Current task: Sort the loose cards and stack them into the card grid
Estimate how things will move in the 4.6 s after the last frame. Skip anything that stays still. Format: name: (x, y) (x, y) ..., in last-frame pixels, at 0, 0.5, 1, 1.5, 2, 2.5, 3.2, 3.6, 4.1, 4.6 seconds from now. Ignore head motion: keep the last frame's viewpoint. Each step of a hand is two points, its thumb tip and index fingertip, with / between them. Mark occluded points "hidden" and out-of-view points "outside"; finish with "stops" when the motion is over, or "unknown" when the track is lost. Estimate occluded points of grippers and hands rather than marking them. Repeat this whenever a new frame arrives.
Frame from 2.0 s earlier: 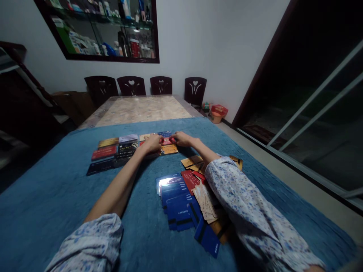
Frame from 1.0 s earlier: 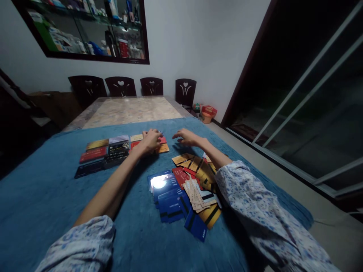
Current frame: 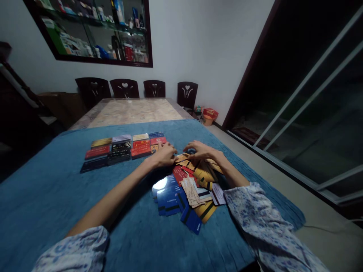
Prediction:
stack of orange cards: (182, 158) (183, 158) (183, 158) (183, 157) (181, 153) (180, 150) (180, 149) (180, 149) (179, 149) (176, 149)
left hand: (177, 158)/(175, 159) (179, 162)/(175, 164) (179, 163)/(175, 165) (176, 161)/(175, 165) (172, 154)/(174, 158) (169, 152)/(178, 148) (170, 154)/(176, 146) (172, 154)/(176, 147) (172, 155)/(174, 148) (168, 154)/(170, 149)
right hand: (188, 158)/(183, 154) (188, 160)/(183, 157) (186, 161)/(182, 156) (186, 161)/(183, 157) (188, 152)/(183, 153) (187, 151)/(181, 147) (186, 153)/(181, 147) (185, 153)/(181, 145) (184, 154)/(180, 143) (181, 154)/(178, 146)

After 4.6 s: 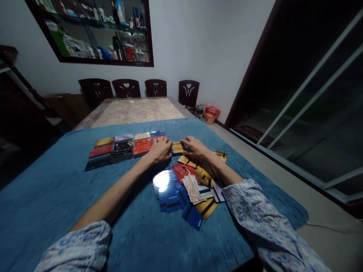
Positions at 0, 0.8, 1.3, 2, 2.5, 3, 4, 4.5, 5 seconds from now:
stack of orange cards: (178, 147) (165, 144) (162, 146) stops
left hand: (170, 153)/(171, 148) (157, 149)/(159, 145) (154, 150)/(156, 149) (155, 152)/(156, 149) (154, 152)/(158, 148) (155, 151)/(158, 150) (173, 155)/(177, 152) (190, 157)/(191, 156) (201, 157)/(202, 155)
right hand: (183, 152)/(180, 144) (170, 148)/(171, 145) (167, 151)/(167, 146) (167, 151)/(167, 147) (168, 150)/(165, 146) (168, 150)/(166, 147) (203, 149)/(200, 144) (214, 152)/(211, 148) (216, 160)/(214, 154)

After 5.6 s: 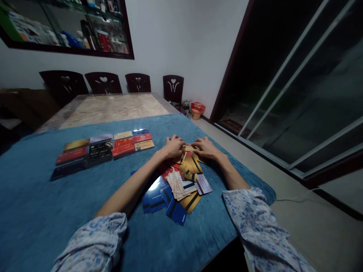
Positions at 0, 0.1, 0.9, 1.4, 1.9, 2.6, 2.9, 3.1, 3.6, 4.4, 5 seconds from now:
stack of orange cards: (189, 149) (188, 148) (186, 147) (184, 145) (185, 143) (185, 142) (185, 141) (185, 141) (185, 140) (181, 143) (180, 142)
left hand: (184, 148)/(185, 149) (183, 148)/(184, 149) (180, 149)/(179, 152) (175, 145)/(177, 149) (172, 145)/(178, 146) (173, 144)/(179, 142) (175, 144)/(179, 143) (177, 142)/(180, 142) (180, 141)/(183, 143) (171, 146)/(173, 147) (170, 144)/(176, 139)
right hand: (192, 150)/(190, 147) (190, 149)/(188, 147) (185, 149)/(183, 146) (189, 145)/(185, 145) (190, 145)/(187, 145) (191, 145)/(188, 145) (191, 143)/(188, 143) (191, 142)/(188, 141) (187, 141)/(184, 139) (190, 144)/(185, 140) (189, 144)/(184, 140)

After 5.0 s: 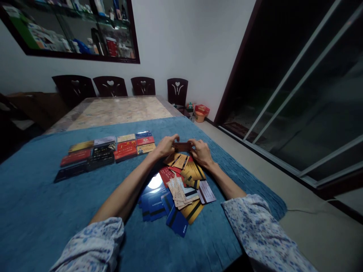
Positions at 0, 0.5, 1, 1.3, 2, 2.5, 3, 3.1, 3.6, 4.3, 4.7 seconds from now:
stack of orange cards: (183, 147) (183, 146) (183, 146) (182, 146) (173, 148) (162, 148) (152, 147) (150, 148) stops
left hand: (172, 148)/(179, 143) (173, 150)/(179, 143) (175, 151)/(178, 143) (174, 152)/(178, 144) (166, 154)/(168, 149) (155, 154)/(156, 149) (144, 154)/(145, 150) (142, 154)/(144, 150) stops
right hand: (192, 148)/(187, 143) (190, 149)/(187, 141) (188, 149)/(187, 140) (187, 150)/(186, 140) (180, 152)/(179, 147) (169, 152)/(168, 147) (158, 151)/(157, 146) (157, 151)/(155, 146) (155, 152)/(154, 149) (153, 149)/(152, 149) (154, 149)/(153, 150)

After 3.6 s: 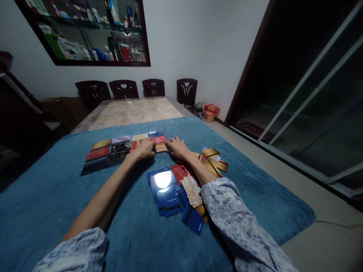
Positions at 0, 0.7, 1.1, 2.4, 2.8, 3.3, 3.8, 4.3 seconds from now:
stack of orange cards: (194, 158) (194, 158) (194, 158) (194, 158) (185, 162) (183, 161) (181, 161) (179, 159)
left hand: (152, 153)/(154, 150) (152, 154)/(155, 149) (153, 152)/(156, 150) (171, 156)/(172, 155) (185, 163)/(179, 165) (186, 164)/(179, 165) (184, 164)/(179, 164) (179, 160)/(179, 159)
right hand: (167, 150)/(166, 147) (166, 148)/(164, 148) (166, 147)/(165, 148) (190, 152)/(185, 150) (190, 156)/(184, 155) (188, 159)/(182, 156) (187, 159)/(183, 157) (186, 156)/(184, 155)

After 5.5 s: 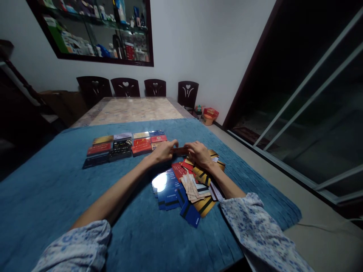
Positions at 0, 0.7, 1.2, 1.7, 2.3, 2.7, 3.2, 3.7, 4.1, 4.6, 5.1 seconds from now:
stack of orange cards: (181, 151) (181, 151) (180, 151) (179, 150) (175, 147) (168, 144) (162, 144) stops
left hand: (171, 153)/(178, 148) (171, 154)/(176, 147) (172, 154)/(176, 148) (171, 155)/(174, 148) (166, 155)/(167, 149) (160, 150)/(162, 146) (154, 149)/(158, 146) (152, 151)/(155, 148) (153, 151)/(155, 149) (153, 151)/(157, 147) (156, 149)/(157, 147)
right hand: (188, 150)/(183, 148) (186, 153)/(182, 146) (186, 153)/(181, 145) (184, 155)/(180, 143) (177, 152)/(176, 143) (171, 149)/(170, 141) (166, 149)/(165, 141) (166, 150)/(165, 146) (166, 148)/(165, 147) (166, 147)/(165, 147) (167, 145)/(165, 141)

